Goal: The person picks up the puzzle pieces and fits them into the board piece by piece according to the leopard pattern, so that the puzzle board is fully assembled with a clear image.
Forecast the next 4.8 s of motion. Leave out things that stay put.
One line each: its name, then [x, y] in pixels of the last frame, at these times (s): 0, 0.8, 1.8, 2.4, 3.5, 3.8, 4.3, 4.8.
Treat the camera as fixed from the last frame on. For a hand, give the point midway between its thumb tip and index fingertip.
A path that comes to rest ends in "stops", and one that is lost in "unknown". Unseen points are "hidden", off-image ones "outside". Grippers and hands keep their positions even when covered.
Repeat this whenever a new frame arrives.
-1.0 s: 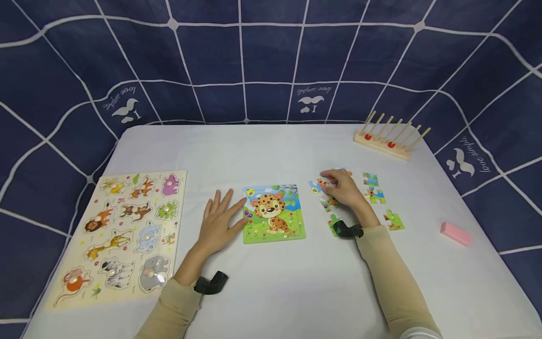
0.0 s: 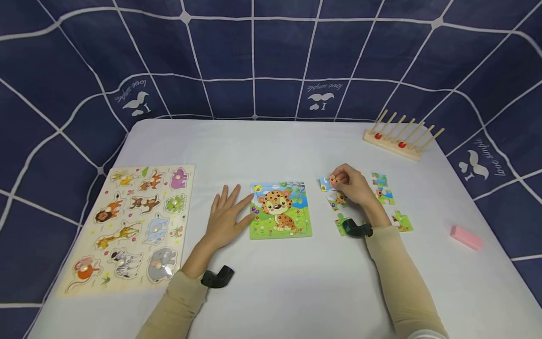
blue corner puzzle piece with yellow bird and leopard ear: [327, 184] [289, 182] [260, 188] [260, 189] [260, 184] stops
right hand: [332, 180] [293, 179] [264, 184] [264, 186] [267, 182] stops

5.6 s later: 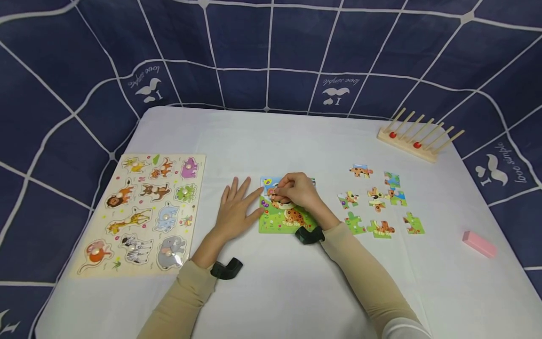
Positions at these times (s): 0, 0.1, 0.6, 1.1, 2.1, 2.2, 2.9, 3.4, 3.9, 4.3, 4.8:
right hand: [273, 191] [272, 192] [273, 192] [274, 193] [359, 163] [368, 160] [371, 159] [364, 166] [365, 170] [365, 171] [362, 167]

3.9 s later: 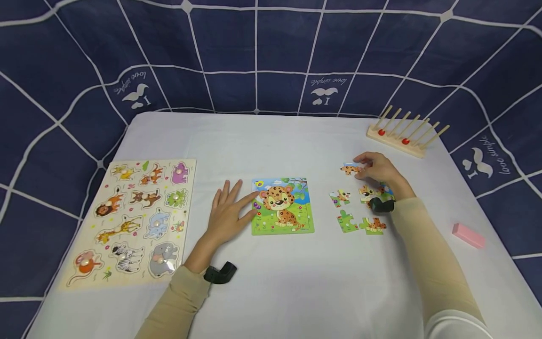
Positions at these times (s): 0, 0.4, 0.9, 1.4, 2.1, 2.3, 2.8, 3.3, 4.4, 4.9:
puzzle piece with spotted leopard forehead and sky: [352, 169] [352, 169] [347, 163] [316, 174] [278, 186] [276, 188] [275, 187] [277, 188] stops
right hand: [355, 168] [356, 169] [352, 165] [320, 176] [283, 188] [281, 189] [280, 190] [279, 193] [365, 167] [398, 165]

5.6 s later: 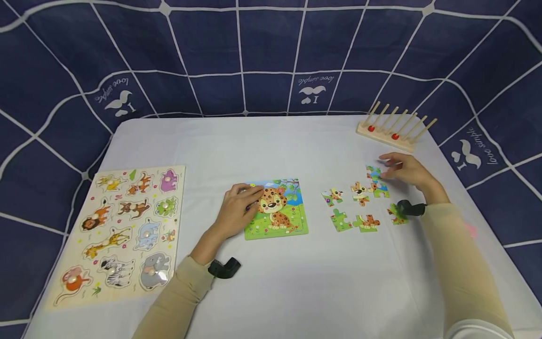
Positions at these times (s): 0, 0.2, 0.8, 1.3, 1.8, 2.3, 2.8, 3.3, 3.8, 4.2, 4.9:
blue corner puzzle piece with green leaves: [373, 172] [373, 172] [374, 172] [374, 173] [375, 171] [375, 171] [360, 166] [316, 176] [289, 186] stops
right hand: [381, 166] [379, 168] [377, 170] [378, 173] [380, 172] [382, 167] [367, 163] [321, 172] [293, 183] [289, 186] [289, 187]

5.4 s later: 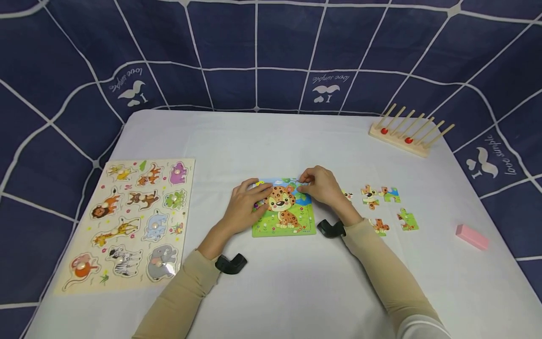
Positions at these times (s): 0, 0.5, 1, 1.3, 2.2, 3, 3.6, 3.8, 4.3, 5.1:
left hand: [268, 197] [263, 198] [254, 195] unknown
right hand: [297, 187] [297, 188] [298, 186] [299, 183] [358, 184] [349, 190] [346, 195] stops

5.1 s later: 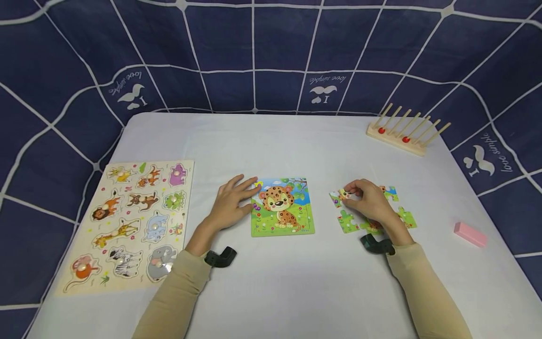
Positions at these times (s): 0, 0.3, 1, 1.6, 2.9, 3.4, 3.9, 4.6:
puzzle piece with leopard cheek and purple butterfly: [340, 197] [339, 197] [343, 189] [307, 186] [263, 203] stops
right hand: [344, 197] [344, 198] [351, 187] [315, 184] [269, 201] [267, 202] [269, 203] [292, 192]

